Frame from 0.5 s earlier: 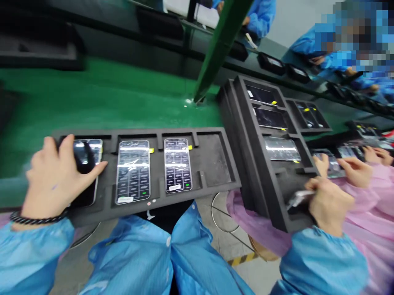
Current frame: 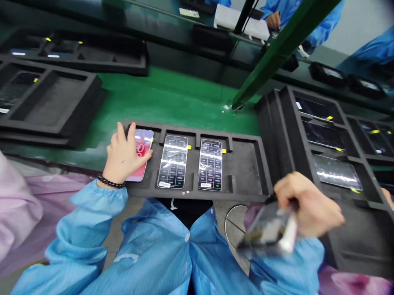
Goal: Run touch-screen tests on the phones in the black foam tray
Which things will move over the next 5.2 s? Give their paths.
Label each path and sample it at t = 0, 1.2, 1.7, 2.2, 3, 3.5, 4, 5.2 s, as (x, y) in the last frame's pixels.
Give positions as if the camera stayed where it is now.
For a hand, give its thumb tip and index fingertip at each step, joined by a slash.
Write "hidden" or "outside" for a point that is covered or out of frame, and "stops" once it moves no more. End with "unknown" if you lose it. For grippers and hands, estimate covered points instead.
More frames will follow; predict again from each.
black smartphone with yellow tab: (270, 229) (249, 172) (241, 172) (237, 169) (233, 168) stops
left hand: (151, 147)/(132, 124) (111, 176)/(109, 152) unknown
right hand: (281, 177)/(275, 197) (230, 178)/(261, 169) (239, 187)/(264, 162) (228, 181)/(251, 161) (253, 180)/(242, 164) (248, 187)/(239, 180) (252, 166)/(248, 152) (234, 156)/(229, 147)

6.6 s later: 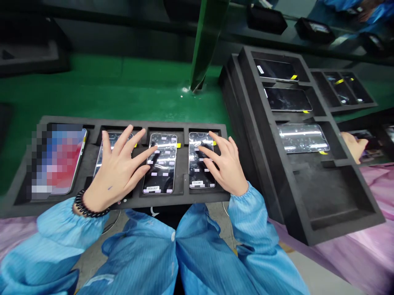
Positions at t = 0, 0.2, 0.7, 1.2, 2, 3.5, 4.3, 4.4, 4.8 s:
left hand: (147, 162)/(157, 150) (149, 162)/(159, 152) (167, 149)/(174, 137) (157, 163)/(166, 151) (153, 178)/(162, 160) (160, 192)/(172, 174) (156, 193)/(170, 173) (155, 192)/(169, 173) (124, 214)/(143, 190)
right hand: (205, 158)/(199, 149) (204, 159)/(197, 150) (198, 151)/(193, 146) (211, 166)/(203, 159) (213, 170)/(207, 161) (206, 179)/(199, 169) (214, 171)/(208, 160) (216, 173)/(209, 163) (214, 192)/(204, 188)

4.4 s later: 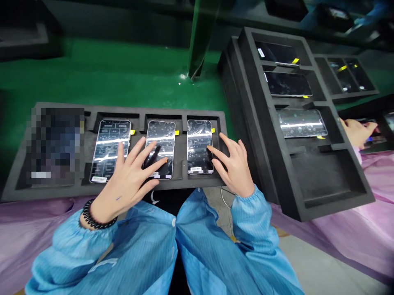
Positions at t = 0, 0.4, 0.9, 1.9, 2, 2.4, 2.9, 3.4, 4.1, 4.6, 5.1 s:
left hand: (155, 177)/(168, 159) (125, 196)/(143, 175) (146, 198)/(161, 174) (122, 203)/(144, 172) (116, 201)/(139, 168) (128, 186)/(150, 161) (135, 151)/(154, 137) (164, 134)/(171, 126) (164, 132)/(171, 125) (150, 137)/(152, 128) (151, 154)/(152, 141)
right hand: (215, 159)/(208, 150) (212, 177)/(203, 173) (196, 177)/(190, 176) (168, 183)/(160, 172) (186, 173)/(175, 163) (215, 175)/(204, 174) (226, 149)/(215, 147) (200, 128)/(194, 125) (196, 129)/(192, 125) (209, 128)/(207, 126) (211, 146)/(207, 140)

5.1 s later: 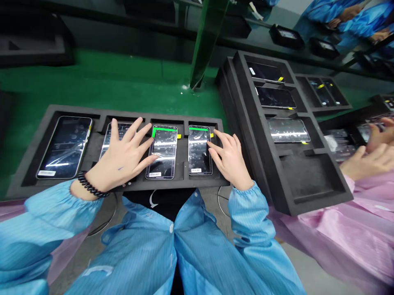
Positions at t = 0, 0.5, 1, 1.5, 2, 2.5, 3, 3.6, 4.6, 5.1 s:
left hand: (156, 154)/(156, 143) (156, 175)/(154, 161) (154, 194)/(155, 178) (142, 190)/(152, 184) (141, 194)/(161, 181) (155, 196)/(174, 181) (158, 190)/(176, 177) (161, 165)/(177, 158) (168, 136)/(176, 129) (168, 135)/(175, 127)
right hand: (210, 149)/(206, 144) (212, 165)/(207, 161) (214, 177)/(208, 178) (215, 177)/(209, 180) (210, 179)/(202, 177) (200, 180)/(194, 177) (194, 176)/(189, 173) (194, 155)/(188, 153) (195, 131)/(189, 129) (200, 129)/(193, 127)

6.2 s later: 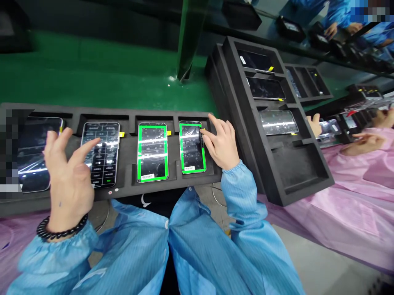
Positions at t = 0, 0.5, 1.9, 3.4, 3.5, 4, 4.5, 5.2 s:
left hand: (84, 165)/(98, 137) (87, 165)/(100, 137) (85, 164)/(100, 139) (72, 169)/(94, 140) (71, 169)/(95, 140) (74, 170)/(95, 140) stops
right hand: (204, 136)/(199, 133) (212, 170)/(201, 172) (205, 161)/(197, 158) (171, 169)/(168, 171) (171, 175)/(167, 176) (168, 175)/(164, 176) (171, 134)/(167, 130) (158, 154)/(155, 148)

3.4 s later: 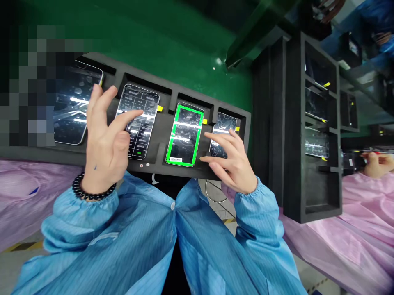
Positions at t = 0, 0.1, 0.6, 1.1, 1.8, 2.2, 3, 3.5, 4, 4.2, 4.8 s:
right hand: (209, 162)/(199, 161) (205, 167)/(195, 166) (201, 166)/(192, 165) (213, 126)/(206, 119) (194, 142)/(188, 134) (180, 162)/(176, 154) (179, 150)/(173, 148) (182, 113)/(179, 108) (185, 136)/(182, 130) (187, 144)/(184, 138) (191, 169)/(189, 168)

